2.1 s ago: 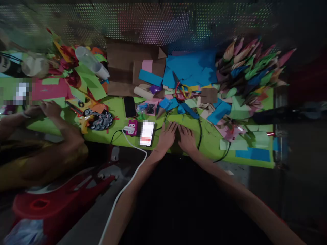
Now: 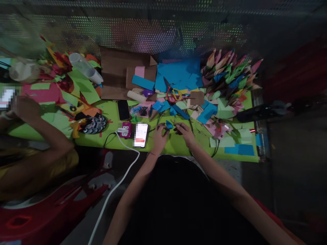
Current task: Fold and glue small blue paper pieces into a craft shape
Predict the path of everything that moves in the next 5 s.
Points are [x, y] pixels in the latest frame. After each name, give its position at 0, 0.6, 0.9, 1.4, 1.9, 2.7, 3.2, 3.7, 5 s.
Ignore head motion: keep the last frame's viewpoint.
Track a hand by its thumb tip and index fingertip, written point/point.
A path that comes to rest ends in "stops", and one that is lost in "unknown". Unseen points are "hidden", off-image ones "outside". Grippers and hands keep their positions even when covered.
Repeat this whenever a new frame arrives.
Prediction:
small folded blue paper piece: [170, 126] [168, 129] [162, 128] [160, 123] [164, 125] [168, 128] [168, 128] [166, 126] [169, 130]
small blue paper triangle: [173, 111] [173, 111] [173, 111] [168, 121] [167, 127] [168, 126] [172, 140] stops
left hand: [166, 130]/[168, 129] [166, 129]/[165, 130] [160, 128]/[159, 129] [161, 126]/[159, 126] unknown
right hand: [176, 125]/[174, 127] [170, 126]/[171, 127] [174, 117]/[173, 113] [175, 123]/[172, 123] [172, 131]/[170, 130] [172, 127]/[171, 124] [171, 127]/[172, 127] [172, 125]/[175, 126] [170, 129]/[175, 129]

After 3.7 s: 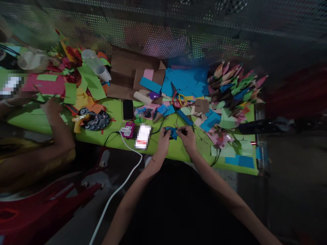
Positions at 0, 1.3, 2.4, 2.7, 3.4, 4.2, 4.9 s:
small folded blue paper piece: [170, 130] [174, 134] [176, 138] [177, 138] [176, 138] [181, 131] [180, 133]
right hand: [176, 130]/[179, 131] [175, 134]/[179, 134] [177, 134]/[180, 137] [178, 134]/[181, 137] [183, 134]/[179, 132] [178, 134]/[183, 138] [180, 133]/[183, 136]

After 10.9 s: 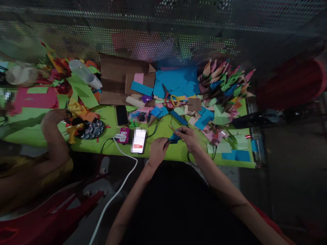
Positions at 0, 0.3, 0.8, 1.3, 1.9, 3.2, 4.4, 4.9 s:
small folded blue paper piece: [174, 137] [174, 137] [174, 138] [174, 138] [172, 135] [167, 142] [166, 145] [168, 150]
left hand: [169, 141]/[169, 144] [169, 141]/[169, 144] [168, 142]/[169, 145] [169, 142]/[170, 145] [168, 140]/[168, 143] [165, 138]/[164, 141] [160, 139]/[161, 141] [162, 141]/[162, 143]
right hand: [173, 131]/[176, 136] [173, 131]/[176, 135] [173, 132]/[176, 136] [173, 131]/[175, 136] [171, 134]/[174, 136] [176, 140]/[170, 135] [166, 140]/[166, 141] [167, 146]/[169, 146]

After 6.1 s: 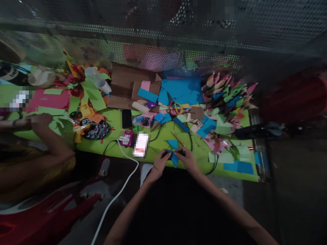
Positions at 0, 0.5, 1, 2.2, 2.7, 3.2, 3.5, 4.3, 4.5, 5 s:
small folded blue paper piece: [174, 158] [166, 153] stops
pink hot glue gun: [217, 144] [217, 144] [220, 141] [177, 153] stops
left hand: [171, 152]/[169, 156] [164, 149]/[161, 150] [164, 151]/[161, 152] [163, 149]/[161, 153] stops
right hand: [173, 153]/[174, 154] [222, 147]/[222, 148] [219, 144]/[223, 147] [176, 158]/[176, 160] [175, 157]/[178, 161] [175, 157]/[178, 160] stops

